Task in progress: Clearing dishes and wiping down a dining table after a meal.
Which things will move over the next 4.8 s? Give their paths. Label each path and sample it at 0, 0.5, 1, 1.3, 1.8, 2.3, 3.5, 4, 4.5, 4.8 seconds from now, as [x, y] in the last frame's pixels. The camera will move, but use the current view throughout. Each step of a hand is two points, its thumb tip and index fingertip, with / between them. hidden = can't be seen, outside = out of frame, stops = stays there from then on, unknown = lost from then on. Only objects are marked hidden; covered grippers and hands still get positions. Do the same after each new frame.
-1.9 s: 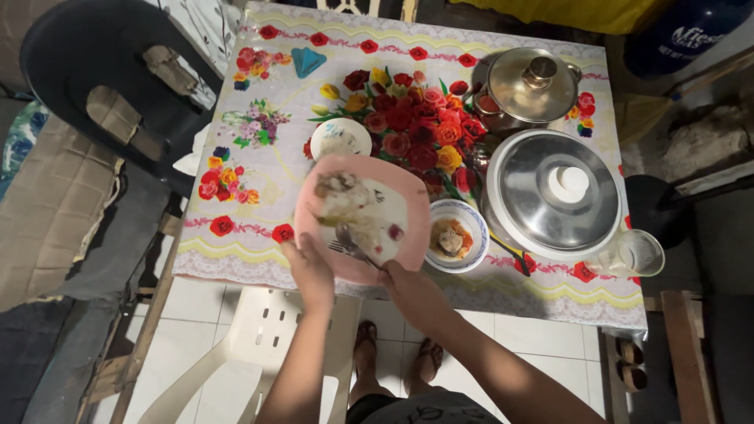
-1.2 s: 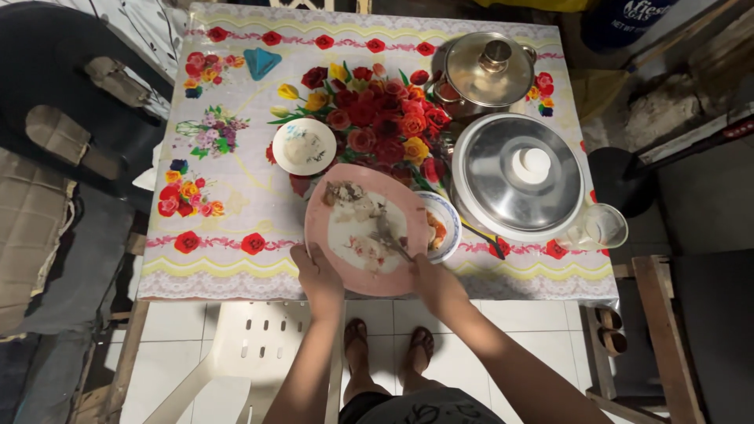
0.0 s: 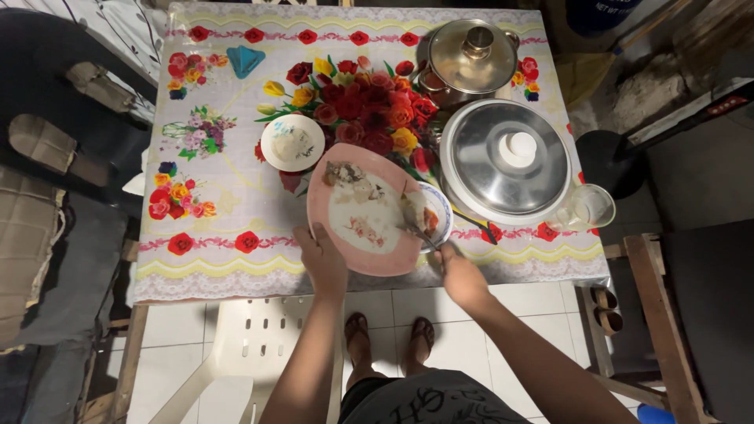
pink-rimmed plate: [365, 210] [366, 213] [366, 214] [367, 218] [365, 219] [367, 216] [360, 210] [359, 208] [346, 192] [347, 189]
metal spoon: [421, 233] [389, 231] [426, 229] [361, 216] [382, 203] [401, 219] [413, 218] [403, 220] [387, 231] [369, 237]
metal fork: [417, 236] [386, 233] [424, 231] [358, 217] [377, 204] [397, 220] [409, 220] [399, 223] [385, 234] [365, 241]
left hand: [316, 224]/[316, 231] [324, 223]/[322, 227] [322, 223]/[321, 228] [324, 224]/[320, 229] [321, 226]/[316, 236] [321, 214]/[319, 217] [316, 202]/[314, 210] [313, 198]/[311, 204] [302, 190]/[298, 197] [303, 187]/[299, 193]
right hand: [437, 254]/[441, 254] [411, 260]/[408, 253] [439, 252]/[443, 252] [379, 242]/[376, 241] [386, 226]/[389, 225] [401, 245]/[400, 248] [417, 242]/[413, 245] [411, 250]/[412, 247] [409, 266]/[400, 251] [391, 271]/[389, 262]

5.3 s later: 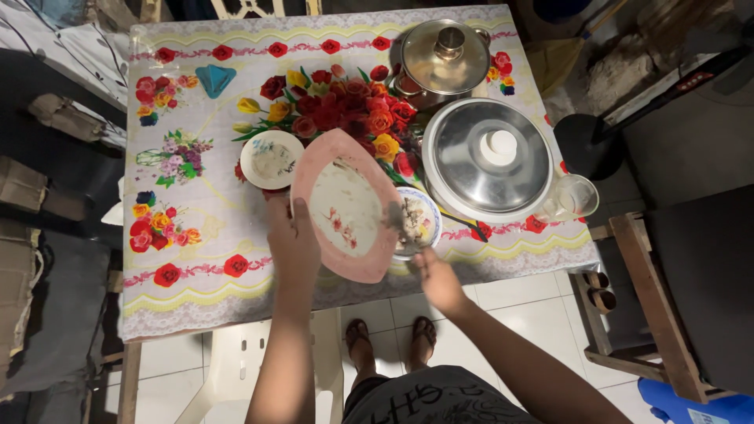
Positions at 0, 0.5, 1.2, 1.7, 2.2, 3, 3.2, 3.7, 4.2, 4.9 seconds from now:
pink-rimmed plate: [346, 206] [340, 199] [336, 200] [321, 201] [292, 250] [315, 238] stops
metal spoon: [405, 231] [410, 229] [417, 222] [416, 219] [394, 221] [409, 227] [404, 226] [412, 225] [420, 234] [428, 228]
metal fork: [402, 234] [407, 231] [413, 224] [413, 221] [391, 223] [405, 228] [401, 228] [395, 231] [391, 217] [390, 230]
left hand: [297, 200]/[294, 207] [292, 199]/[289, 192] [277, 204]/[278, 214] [262, 217]/[267, 225] [239, 293]/[242, 293] [289, 277]/[258, 268] [371, 265]/[368, 249] [401, 240]/[409, 243] [383, 236]/[381, 223] [387, 247]/[387, 235]
right hand: [419, 255]/[421, 254] [424, 255]/[416, 258] [431, 241]/[432, 243] [428, 242]/[430, 244] [402, 249]/[402, 240] [412, 252]/[417, 255] [404, 253]/[403, 258] [413, 252]/[411, 255] [431, 257]/[430, 257] [438, 250]/[440, 250]

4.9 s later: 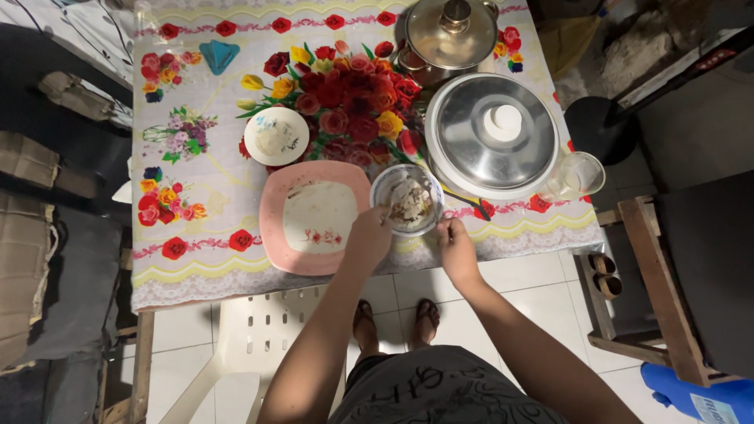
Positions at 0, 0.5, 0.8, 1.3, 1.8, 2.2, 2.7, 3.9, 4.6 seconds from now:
metal spoon: [431, 205] [426, 206] [435, 211] [435, 212] [430, 210] [444, 210] [346, 207] [339, 211] [339, 211]
metal fork: [392, 206] [392, 200] [390, 202] [394, 203] [389, 198] [362, 200] [327, 224] [325, 231] [325, 231]
blue-rimmed bowl: [406, 199] [406, 199] [406, 199] [406, 199] [406, 199] [406, 199] [406, 199] [395, 179] [405, 188]
small cream bowl: [276, 135] [276, 135] [276, 135] [276, 135] [276, 135] [276, 135] [276, 135] [272, 122] [389, 155]
left hand: [389, 222]/[390, 211] [390, 222]/[397, 207] [383, 223]/[390, 204] [379, 228]/[392, 207] [381, 213]/[389, 204] [362, 210]/[366, 195] [330, 240]/[329, 227] [262, 149]/[242, 137] [370, 191]/[382, 179]
right hand: [440, 226]/[443, 227] [437, 229]/[429, 232] [444, 242]/[438, 246] [445, 241]/[438, 247] [439, 240]/[433, 246] [448, 238]/[453, 236] [376, 243]/[373, 233] [403, 225]/[396, 215] [451, 232]/[448, 225]

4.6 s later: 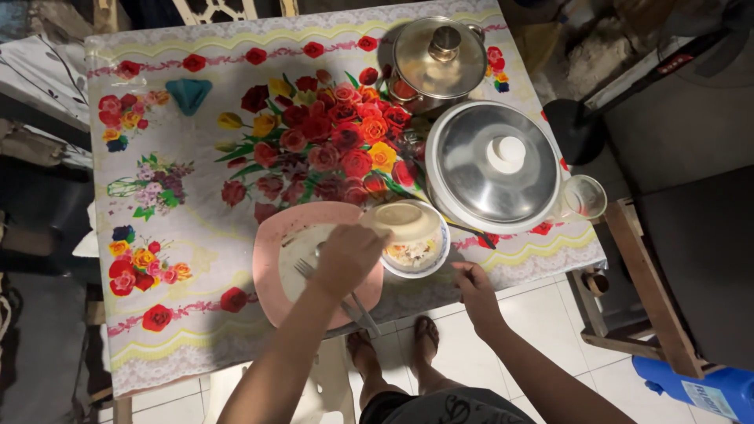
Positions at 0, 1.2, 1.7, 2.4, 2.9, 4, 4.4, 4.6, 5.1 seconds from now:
metal spoon: [357, 303] [357, 303] [357, 303] [341, 287] [303, 274] [287, 284] stops
metal fork: [328, 289] [328, 289] [328, 289] [326, 282] [295, 275] [285, 295] stops
blue-rimmed bowl: [415, 245] [419, 250] [425, 252] [408, 262] [357, 282] [347, 274] stops
small cream bowl: [401, 223] [418, 240] [424, 242] [407, 253] [360, 274] [349, 275] stops
left hand: [377, 251]/[389, 238] [386, 279]/[391, 269] [301, 303]/[288, 285] [349, 305]/[338, 299] [306, 297]/[299, 298] [442, 212]/[425, 196] [464, 207]/[458, 198] [462, 211]/[457, 197] [455, 231]/[446, 213]
right hand: [459, 275]/[454, 267] [449, 273]/[449, 252] [448, 267]/[444, 258] [439, 271]/[437, 265] [396, 283]/[388, 272] [531, 239]/[536, 230] [539, 216]/[532, 217] [538, 214]/[533, 214] [528, 224]/[524, 210]

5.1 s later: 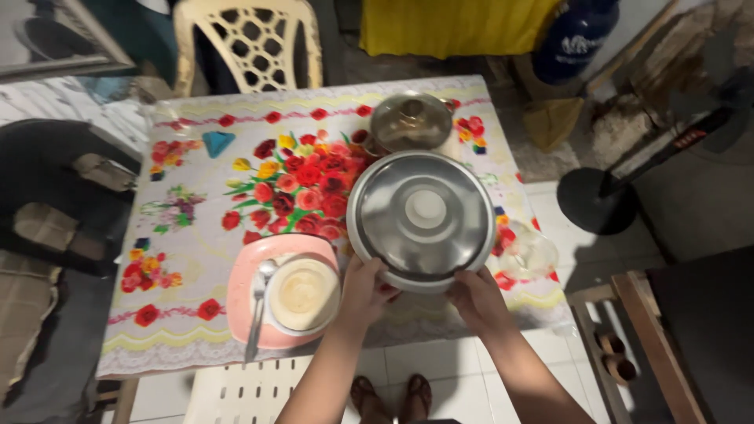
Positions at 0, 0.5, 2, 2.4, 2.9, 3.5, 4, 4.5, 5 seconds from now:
rice cooker pot with white-knobbed lid: [422, 219] [328, 225] outside hidden hidden hidden hidden hidden hidden
left hand: [383, 265]/[380, 250] [293, 284]/[290, 271] outside outside unknown
right hand: [458, 269]/[458, 257] [389, 270]/[384, 253] outside outside outside unknown

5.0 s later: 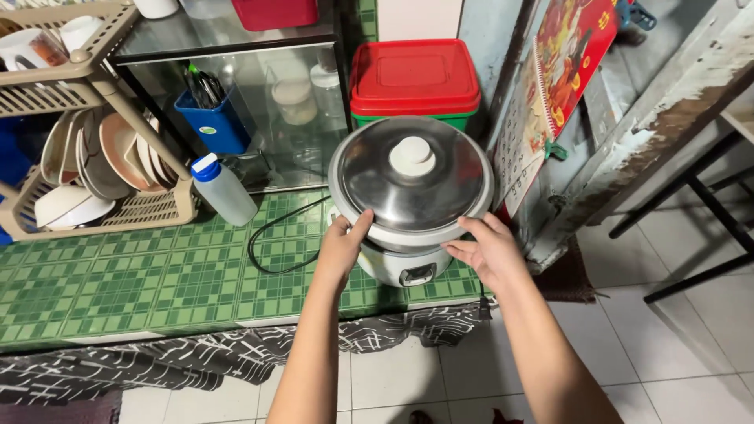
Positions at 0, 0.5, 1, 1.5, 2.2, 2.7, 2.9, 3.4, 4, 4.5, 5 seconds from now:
rice cooker pot with white-knobbed lid: [411, 181] [413, 168] [418, 174] [427, 155] hidden hidden hidden hidden hidden hidden hidden
left hand: [367, 213]/[371, 222] [379, 195]/[374, 209] [391, 200]/[374, 216] [374, 212]/[360, 211] outside outside unknown
right hand: [465, 219]/[460, 211] [454, 196]/[454, 199] [455, 202]/[455, 208] [380, 190]/[396, 198] outside outside unknown

